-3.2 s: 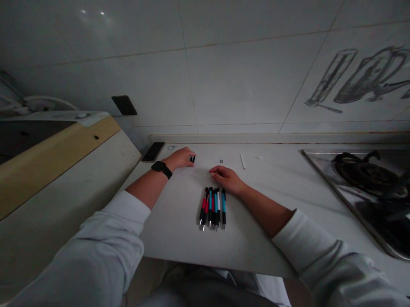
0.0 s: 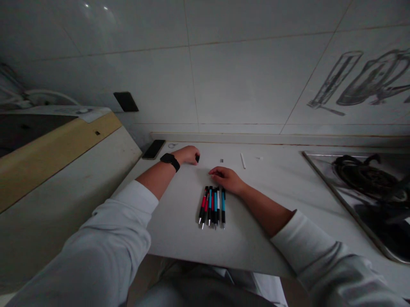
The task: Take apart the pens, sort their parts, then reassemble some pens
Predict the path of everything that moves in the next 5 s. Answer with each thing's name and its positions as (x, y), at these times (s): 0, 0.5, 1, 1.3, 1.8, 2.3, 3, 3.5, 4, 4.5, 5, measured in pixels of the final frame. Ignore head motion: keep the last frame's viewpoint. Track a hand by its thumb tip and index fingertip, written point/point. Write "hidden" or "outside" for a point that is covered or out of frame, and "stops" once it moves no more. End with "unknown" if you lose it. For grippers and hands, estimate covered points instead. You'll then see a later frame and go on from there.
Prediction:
blue pen barrel with black clicker: (224, 202) (224, 202) (230, 204) (235, 194) (211, 175) stops
black pen grip section: (224, 217) (224, 217) (233, 216) (239, 203) (219, 177) (225, 173) stops
left hand: (195, 164)/(199, 160) (205, 155)/(208, 148) (204, 169)/(206, 167) (204, 171)/(207, 169) (210, 178)/(211, 175) (204, 171)/(206, 170) stops
right hand: (213, 178)/(210, 175) (218, 176)/(217, 175) (227, 191)/(225, 188) (231, 183)/(230, 175) (216, 179)/(210, 175) (224, 173)/(223, 177) (223, 174)/(221, 173) (224, 175)/(223, 171) (223, 176)/(222, 172) stops

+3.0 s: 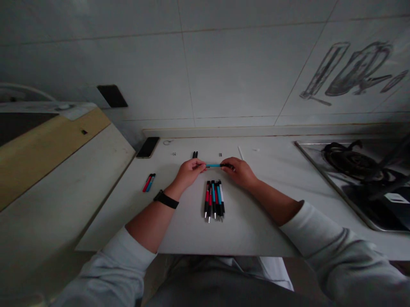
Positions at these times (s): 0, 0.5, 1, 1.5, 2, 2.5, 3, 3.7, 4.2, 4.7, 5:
blue pen barrel with black clicker: (210, 165) (211, 166) (211, 167) (212, 168) (211, 166) (205, 161) (207, 169) (199, 164) (169, 171) (160, 183) (159, 185)
left hand: (206, 166)/(205, 166) (205, 166)/(205, 165) (206, 167)/(206, 166) (207, 168)/(207, 167) (206, 167)/(206, 166) (200, 161)/(199, 161) (204, 166)/(204, 166) (197, 161)/(195, 160) (167, 162)/(166, 160) (163, 174)/(162, 172) (163, 175)/(163, 174)

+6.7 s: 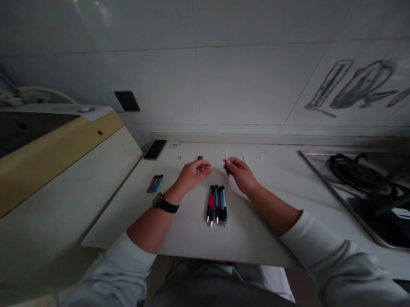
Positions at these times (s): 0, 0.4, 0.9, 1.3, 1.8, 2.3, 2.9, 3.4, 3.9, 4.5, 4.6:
black pen grip section: (227, 170) (213, 166) (206, 163) (205, 164) (208, 165) (209, 166) (210, 167) (211, 170) (205, 171) stops
thin white ink refill: (227, 157) (219, 158) (210, 155) (210, 156) (213, 157) (214, 158) (217, 160) (221, 166) (220, 167) (248, 161) (247, 161)
right hand: (226, 162)/(226, 165) (216, 162)/(217, 164) (217, 175)/(214, 177) (247, 149)/(243, 149) (268, 157)/(266, 156) (266, 159)/(264, 157) (254, 147)/(253, 147) (221, 167)/(220, 167) (225, 164)/(224, 163) (249, 153)/(248, 154) (248, 154)/(247, 153)

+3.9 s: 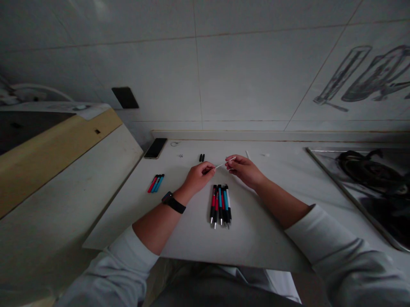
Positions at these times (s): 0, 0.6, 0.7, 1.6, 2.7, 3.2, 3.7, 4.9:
black pen grip section: (208, 170) (208, 172) (208, 172) (208, 172) (210, 172) (208, 169) (208, 170) (219, 168)
thin white ink refill: (223, 165) (252, 158) stops
right hand: (228, 162)/(227, 161) (252, 150)/(251, 152) (252, 152)/(251, 151) (254, 159)/(250, 158) (215, 173)/(219, 172) (236, 155)/(234, 156) (233, 160)/(232, 158) (223, 164)/(228, 176)

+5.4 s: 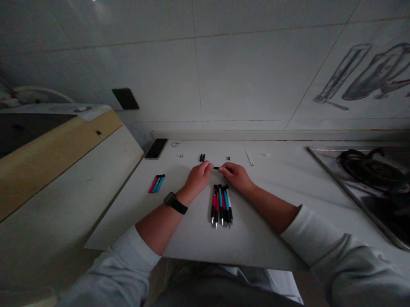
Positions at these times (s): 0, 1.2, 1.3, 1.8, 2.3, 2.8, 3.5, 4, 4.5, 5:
black pen grip section: (217, 168) (219, 168) (219, 168) (218, 170) (219, 169) (220, 168) (207, 155) (207, 156) (206, 157) (204, 157)
left hand: (212, 165)/(211, 173) (178, 148)/(179, 148) (179, 148)/(182, 149) (183, 156)/(185, 158) (181, 157)/(184, 154) (215, 170)/(221, 165) (209, 163)/(207, 151) (208, 163)/(208, 153) stops

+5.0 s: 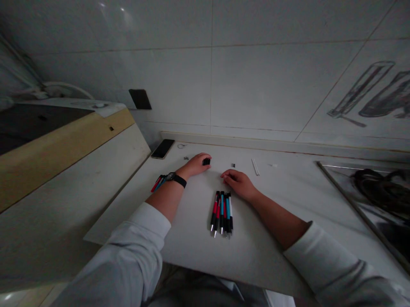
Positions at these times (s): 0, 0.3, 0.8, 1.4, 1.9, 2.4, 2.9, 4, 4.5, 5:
white pen with black grip: (231, 212) (231, 212) (231, 212) (231, 212) (231, 213) (234, 211) (245, 207) (222, 173) stops
left hand: (210, 166)/(212, 159) (209, 167)/(212, 159) (208, 166)/(211, 158) (199, 162)/(205, 153) (198, 165)/(205, 157) (198, 160)/(204, 150) (220, 175)/(224, 173) (216, 174)/(216, 173) stops
right hand: (225, 178)/(222, 179) (224, 178)/(222, 179) (224, 177)/(222, 179) (232, 188)/(230, 185) (231, 199)/(228, 191) (233, 196)/(233, 193) (236, 193)/(234, 186) (231, 175)/(228, 175) (232, 171)/(231, 179) (230, 174)/(229, 174)

